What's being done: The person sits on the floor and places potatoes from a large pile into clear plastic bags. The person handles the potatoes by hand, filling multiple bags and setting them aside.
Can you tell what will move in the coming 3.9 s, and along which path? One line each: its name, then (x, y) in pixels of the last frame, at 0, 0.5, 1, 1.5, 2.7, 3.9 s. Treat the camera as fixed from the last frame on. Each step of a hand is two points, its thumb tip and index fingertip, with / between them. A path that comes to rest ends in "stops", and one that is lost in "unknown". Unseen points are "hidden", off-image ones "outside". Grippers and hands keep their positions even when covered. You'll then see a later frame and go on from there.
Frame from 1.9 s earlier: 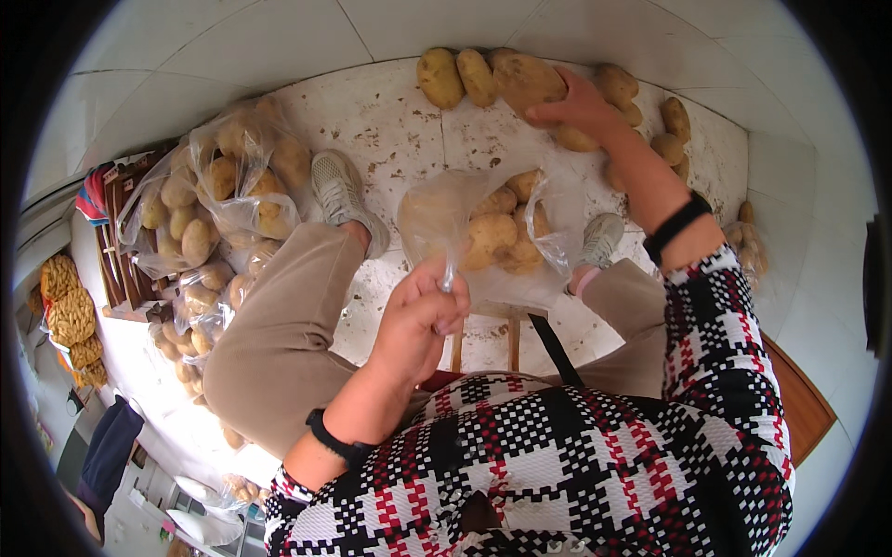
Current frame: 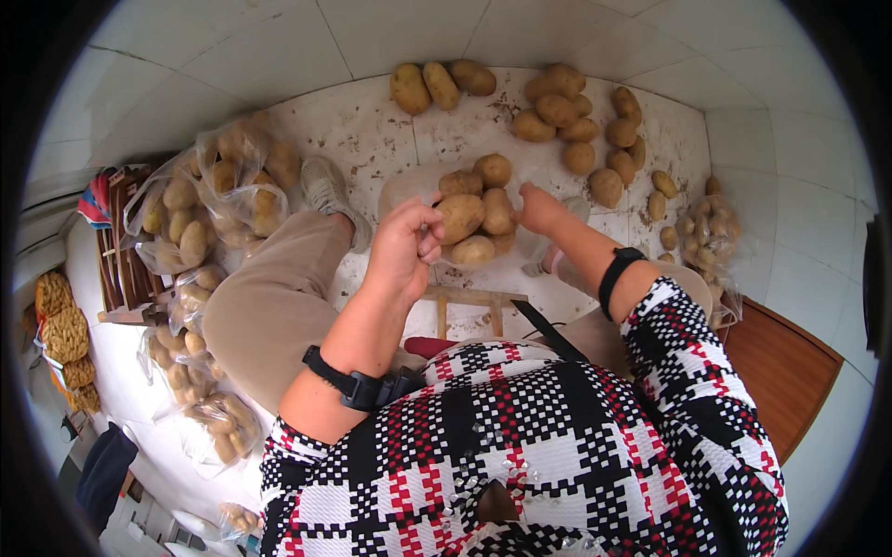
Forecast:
clear plastic bag of potatoes: (467, 216) (477, 223) (483, 222) (491, 195) (491, 190) (499, 177)
large oblong potato: (459, 217) (459, 225) (473, 223) (482, 187) (483, 185) (489, 175)
round brown potato: (605, 187) (605, 187) (605, 187) (605, 187) (605, 187) (583, 181)
left hand: (433, 211)/(437, 195) (431, 207)/(437, 195) (392, 194)/(400, 186) (418, 154)/(424, 154) (420, 141)/(427, 144) (400, 154)/(412, 167)
right hand: (516, 214)/(520, 195) (542, 190)/(545, 203) (580, 182)/(578, 196) (574, 191)/(581, 205) (680, 236)/(682, 228) (576, 186)/(592, 184)

